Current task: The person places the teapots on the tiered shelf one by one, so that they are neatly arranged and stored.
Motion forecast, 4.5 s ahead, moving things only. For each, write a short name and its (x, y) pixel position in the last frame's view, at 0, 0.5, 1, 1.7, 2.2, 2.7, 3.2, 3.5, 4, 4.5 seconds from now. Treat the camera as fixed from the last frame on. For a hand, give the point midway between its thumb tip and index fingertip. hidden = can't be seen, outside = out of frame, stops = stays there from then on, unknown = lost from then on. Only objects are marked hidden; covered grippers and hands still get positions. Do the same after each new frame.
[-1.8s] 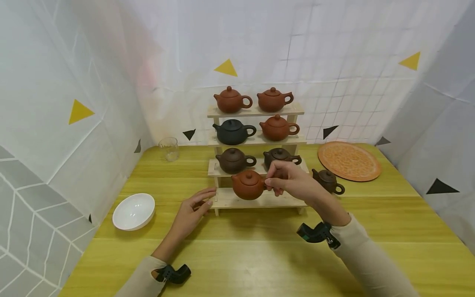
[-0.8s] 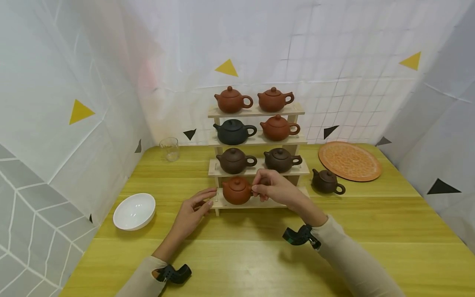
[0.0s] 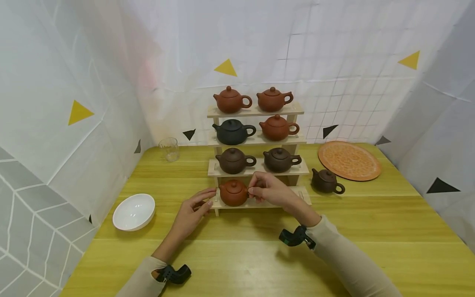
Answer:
right hand: (254, 190) (252, 190) (265, 191) (309, 187) (336, 179) (345, 181) (344, 185) (343, 184) (344, 183) (347, 180)

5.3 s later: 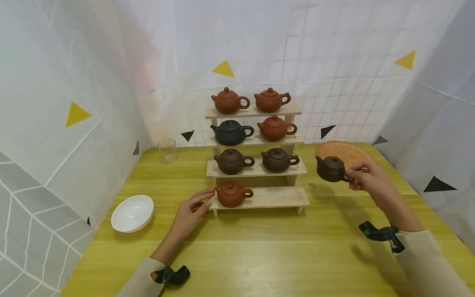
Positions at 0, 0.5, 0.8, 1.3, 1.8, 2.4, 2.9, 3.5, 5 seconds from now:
dark brown clay teapot: (331, 169) (330, 166) (326, 165) (316, 165) (307, 168) (297, 173) (287, 179) (282, 187) (277, 192)
right hand: (352, 171) (354, 167) (352, 165) (341, 164) (331, 167) (321, 171) (310, 177) (303, 184) (297, 189)

